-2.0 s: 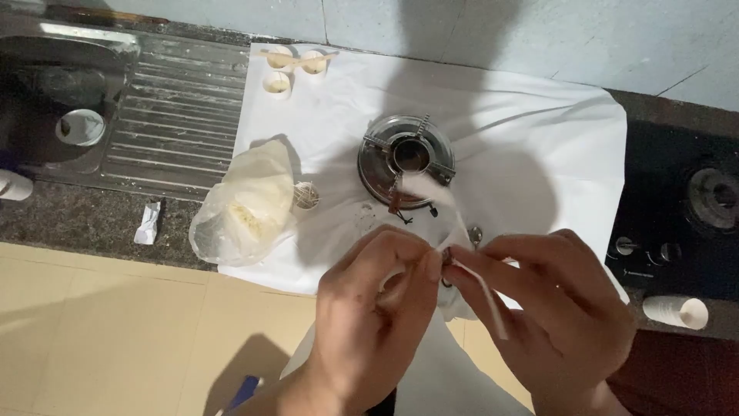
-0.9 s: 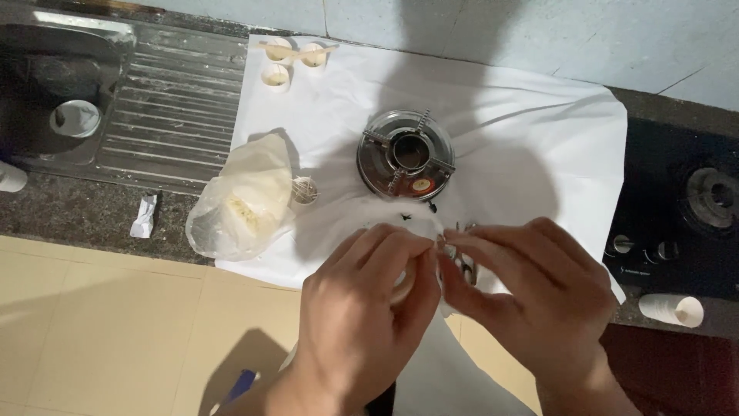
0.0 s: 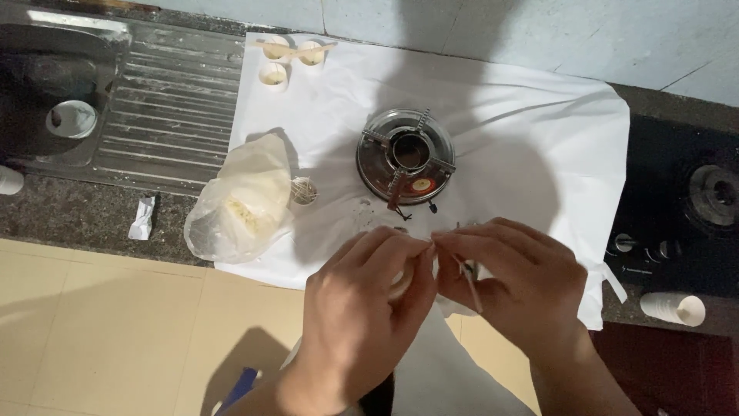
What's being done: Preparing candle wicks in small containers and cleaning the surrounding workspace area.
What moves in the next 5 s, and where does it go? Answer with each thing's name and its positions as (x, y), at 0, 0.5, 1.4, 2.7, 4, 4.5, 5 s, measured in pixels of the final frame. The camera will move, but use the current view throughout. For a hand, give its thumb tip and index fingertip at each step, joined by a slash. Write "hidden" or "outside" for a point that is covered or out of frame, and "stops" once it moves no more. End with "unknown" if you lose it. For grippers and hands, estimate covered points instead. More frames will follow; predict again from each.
white candle wick with metal tab: (465, 275) (462, 275) (462, 246) (411, 249) hidden hidden hidden
small roll of adhesive dots: (400, 281) (390, 277) (383, 272) (367, 285) (319, 234) stops
small white paper cup: hidden hidden hidden hidden (383, 256) (384, 259) (405, 276)
left hand: (428, 256)/(422, 261) (419, 255)/(422, 256) (406, 260)/(408, 257) (398, 262)/(396, 258) (376, 275)/(364, 239) (394, 276)/(384, 241) (419, 310)/(422, 245)
right hand: (425, 258)/(441, 244) (430, 262)/(432, 237) (433, 258)/(428, 250) (419, 256)/(416, 249) (422, 283)/(417, 294) (424, 277)/(414, 284) (434, 268)/(427, 264)

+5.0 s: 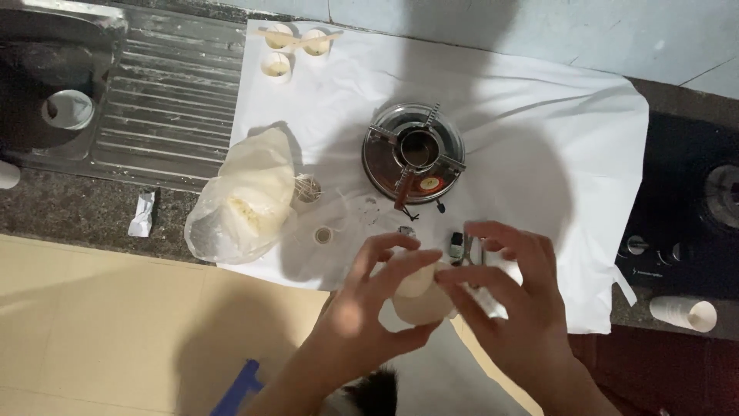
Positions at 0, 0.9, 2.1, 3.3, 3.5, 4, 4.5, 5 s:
white candle wick with metal tab: hidden hidden (427, 296) (404, 282) (404, 279) (381, 254) (374, 247) (374, 245)
small white paper cup: (420, 291) (419, 300) (411, 321) (391, 302) (395, 296) (381, 255) (373, 248) (371, 245)
left hand: (435, 326)/(439, 259) (430, 322)/(447, 267) (421, 336)/(429, 259) (395, 324)/(405, 268) (398, 317)/(406, 264) (388, 273)/(383, 241) (382, 263)/(372, 226) (376, 259)/(375, 241)
right hand: (450, 281)/(444, 278) (428, 277)/(446, 290) (418, 287)/(430, 305) (392, 297)/(393, 305) (392, 289)/(392, 298) (431, 298)/(434, 281) (453, 298)/(453, 295) (450, 283)/(450, 279)

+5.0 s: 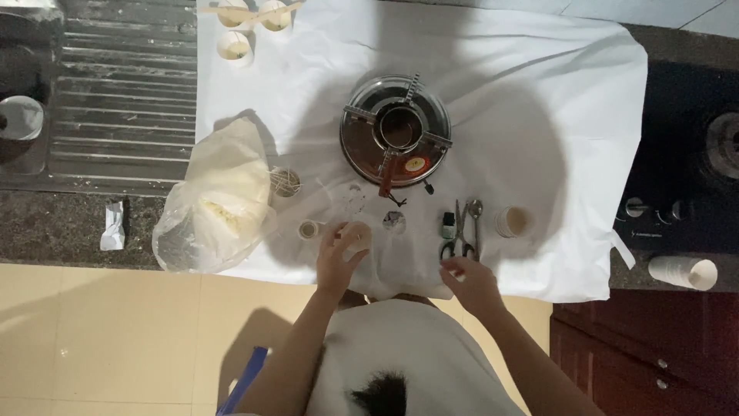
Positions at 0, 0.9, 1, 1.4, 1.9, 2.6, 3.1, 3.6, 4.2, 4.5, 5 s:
small metal pot with wooden handle: (400, 128) (400, 128) (402, 124) (404, 122) (403, 121) (382, 221) (382, 223) (381, 224) (374, 224) (371, 225) (368, 226)
left hand: (365, 251)/(362, 232) (353, 282)/(335, 249) (353, 280)/(334, 249) (349, 280)/(332, 251) (344, 284)/(331, 259) (326, 301)/(319, 287) (328, 295)/(324, 285) (343, 243)/(339, 232) (318, 278)/(317, 270) stops
right hand: (442, 271)/(442, 265) (397, 197)/(401, 197) (402, 190)/(402, 201) (409, 175)/(406, 179) (422, 183)/(414, 182) (430, 263)/(425, 259) (426, 262)/(424, 253) (423, 262)/(424, 253) (417, 267)/(420, 251) stops

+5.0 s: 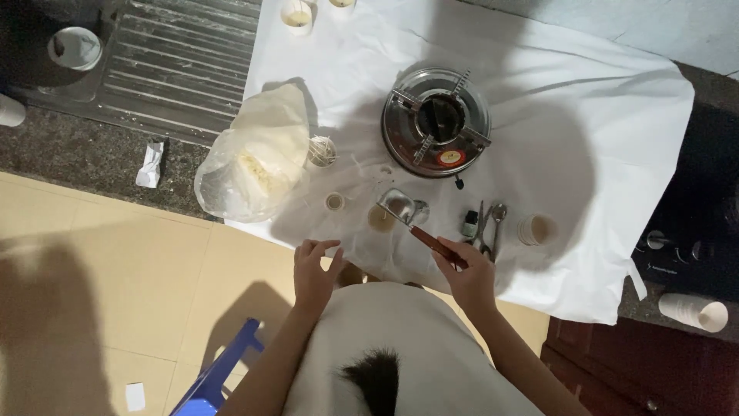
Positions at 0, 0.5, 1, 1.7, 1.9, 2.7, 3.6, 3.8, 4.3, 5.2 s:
small metal pot with wooden handle: (397, 206) (395, 209) (393, 209) (407, 204) (412, 202) (446, 108) (442, 116) stops
left hand: (341, 252)/(339, 244) (340, 252)/(338, 244) (341, 253)/(338, 244) (339, 251)/(337, 243) (336, 251)/(335, 242) (323, 262)/(322, 254) (329, 261)/(328, 255) (328, 259)/(327, 253) (332, 257)/(332, 250) (335, 255)/(335, 247)
right hand: (435, 256)/(439, 240) (435, 258)/(439, 243) (435, 258)/(439, 244) (448, 245)/(449, 239) (462, 239)/(455, 239) (479, 148)/(473, 152) (445, 180)/(435, 182) (441, 181)/(430, 183) (437, 189)/(429, 192) (428, 201)/(424, 201)

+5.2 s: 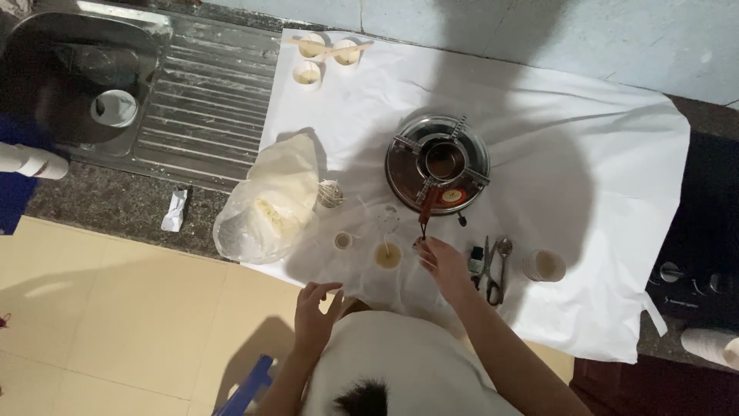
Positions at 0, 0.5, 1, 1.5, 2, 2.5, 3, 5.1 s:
left hand: (341, 294)/(341, 286) (318, 225)/(312, 232) (410, 264)/(429, 254) (434, 296)/(448, 288) (340, 238)/(338, 264) (352, 249)/(352, 253) (356, 253)/(345, 231) (313, 58)/(324, 52)
right hand: (430, 240)/(427, 239) (444, 285)/(437, 288) (438, 267)/(411, 265) (458, 294)/(466, 231) (460, 308)/(457, 284) (412, 300)/(412, 287) (408, 281)/(407, 285) unknown

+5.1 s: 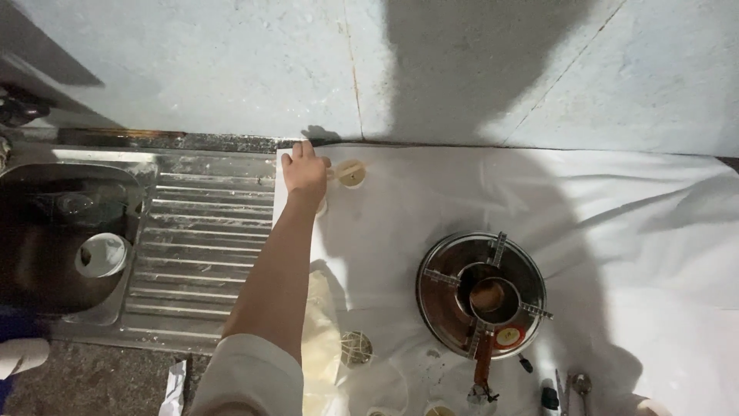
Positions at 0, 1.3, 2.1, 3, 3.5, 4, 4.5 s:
flat wooden stick: hidden (390, 360) outside outside outside outside outside
left hand: (317, 178)/(328, 168) (349, 371)/(349, 356) outside/(415, 403) (440, 414)/(444, 408) (447, 415)/(446, 411) outside/(443, 405) outside/(445, 409)

